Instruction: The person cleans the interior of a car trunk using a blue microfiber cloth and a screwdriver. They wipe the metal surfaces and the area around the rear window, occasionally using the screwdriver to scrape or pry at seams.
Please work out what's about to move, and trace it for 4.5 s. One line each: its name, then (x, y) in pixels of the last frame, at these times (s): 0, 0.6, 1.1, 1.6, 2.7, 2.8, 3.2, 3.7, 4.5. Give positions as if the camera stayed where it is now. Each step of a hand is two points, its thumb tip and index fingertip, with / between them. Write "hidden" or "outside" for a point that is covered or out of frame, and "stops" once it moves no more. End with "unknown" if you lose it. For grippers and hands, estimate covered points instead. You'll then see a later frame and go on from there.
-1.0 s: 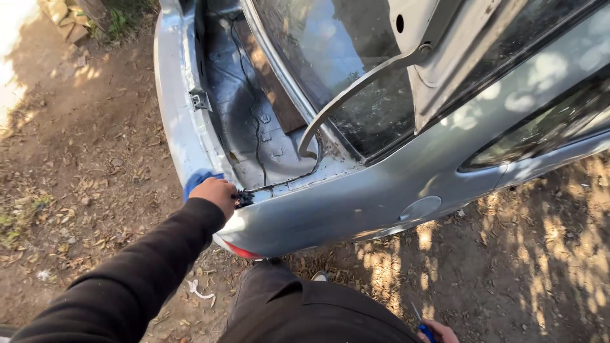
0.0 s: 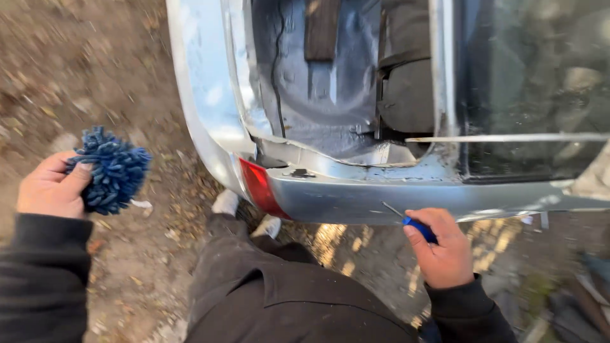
blue shaggy microfiber cloth: (111, 171) (129, 216) (120, 243) (131, 244) (128, 270) (128, 268) (128, 271) (130, 272) (129, 276)
blue-handled screwdriver: (412, 224) (379, 170) (440, 202) (400, 294) (319, 119) (320, 118) (318, 115) (321, 121) (319, 121)
left hand: (88, 162)/(91, 156) (119, 203)/(119, 207) (117, 227)/(113, 231) (139, 230)/(128, 238) (128, 258)/(121, 265) (128, 257)/(121, 266) (128, 259)/(121, 268) (130, 261)/(124, 270) (128, 264)/(120, 275)
right hand: (408, 227)/(412, 213) (382, 170)/(373, 159) (414, 189)/(416, 187) (410, 303)/(403, 286) (314, 107)/(310, 89) (312, 104)/(310, 93) (327, 57)/(328, 90) (325, 61)/(332, 91) (322, 73)/(328, 94)

